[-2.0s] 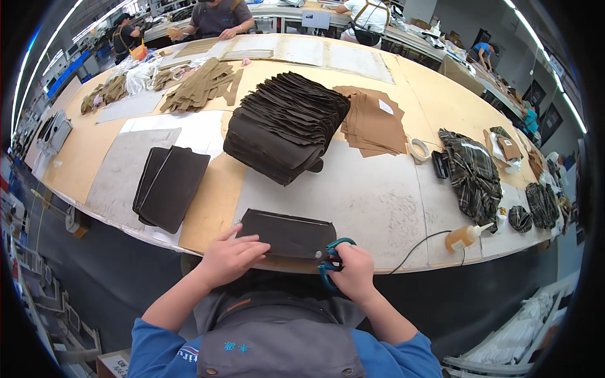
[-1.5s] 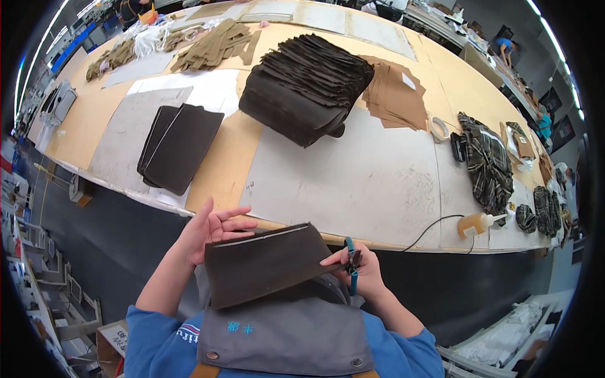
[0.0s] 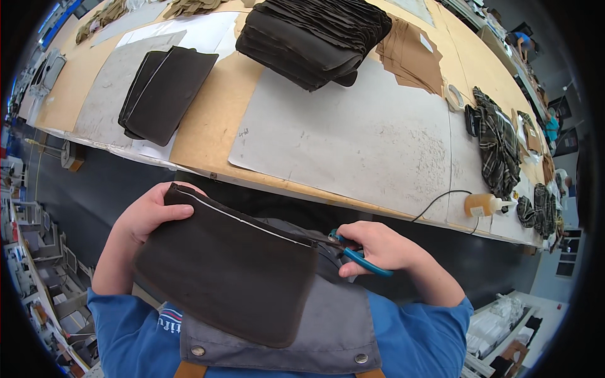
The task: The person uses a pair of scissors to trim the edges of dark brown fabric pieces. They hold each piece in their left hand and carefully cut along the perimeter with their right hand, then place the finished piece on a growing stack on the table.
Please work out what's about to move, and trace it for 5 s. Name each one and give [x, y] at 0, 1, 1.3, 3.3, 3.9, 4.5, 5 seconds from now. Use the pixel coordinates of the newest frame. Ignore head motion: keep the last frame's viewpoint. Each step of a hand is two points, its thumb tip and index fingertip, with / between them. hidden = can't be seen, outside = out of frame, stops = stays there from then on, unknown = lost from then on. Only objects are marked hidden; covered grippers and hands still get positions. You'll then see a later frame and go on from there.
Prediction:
right hand: [337, 277]/[348, 247] [342, 281]/[361, 258] [343, 281]/[363, 259] [340, 284]/[359, 255] [333, 279]/[349, 247] [338, 282]/[360, 252] [340, 274]/[356, 246]

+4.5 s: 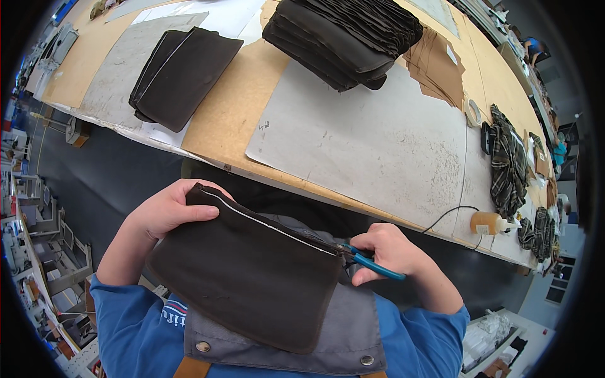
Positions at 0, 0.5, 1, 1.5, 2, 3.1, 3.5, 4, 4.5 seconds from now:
dark brown fabric piece: [249, 269] [248, 269] [252, 270] [253, 270] [255, 271] [262, 271] [263, 271] [276, 267] [277, 267]
teal-handled scissors: [353, 254] [354, 248] [346, 250] [349, 251] [356, 246] [347, 245] [348, 245] [351, 236] [349, 235]
left hand: [219, 214]/[230, 202] [218, 214]/[230, 202] [224, 214]/[236, 202] [225, 214]/[237, 202] [225, 217]/[238, 205] [238, 216]/[251, 203] [238, 213]/[248, 204] [254, 209]/[261, 201] [255, 209]/[264, 201]
right hand: [349, 289]/[371, 259] [351, 282]/[368, 253] [341, 283]/[360, 250] [344, 284]/[366, 254] [351, 278]/[370, 247] [340, 279]/[365, 248] [343, 279]/[368, 250] [344, 268]/[367, 234] [340, 265]/[366, 235]

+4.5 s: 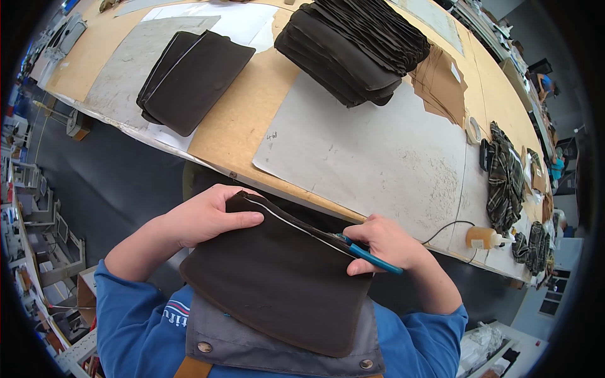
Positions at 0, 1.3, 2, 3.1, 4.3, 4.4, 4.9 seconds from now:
dark brown fabric piece: [281, 275] [289, 278] [290, 276] hidden [296, 277] stops
teal-handled scissors: [351, 247] [345, 243] [347, 242] [352, 244] [340, 239] stops
left hand: [262, 218]/[270, 210] [271, 226]/[279, 216] [272, 223]/[282, 214] unknown
right hand: [342, 275]/[366, 247] [336, 274]/[359, 242] [339, 274]/[364, 247] [342, 278]/[368, 247] [331, 268]/[353, 239] [332, 268]/[353, 238] [330, 266]/[352, 234]

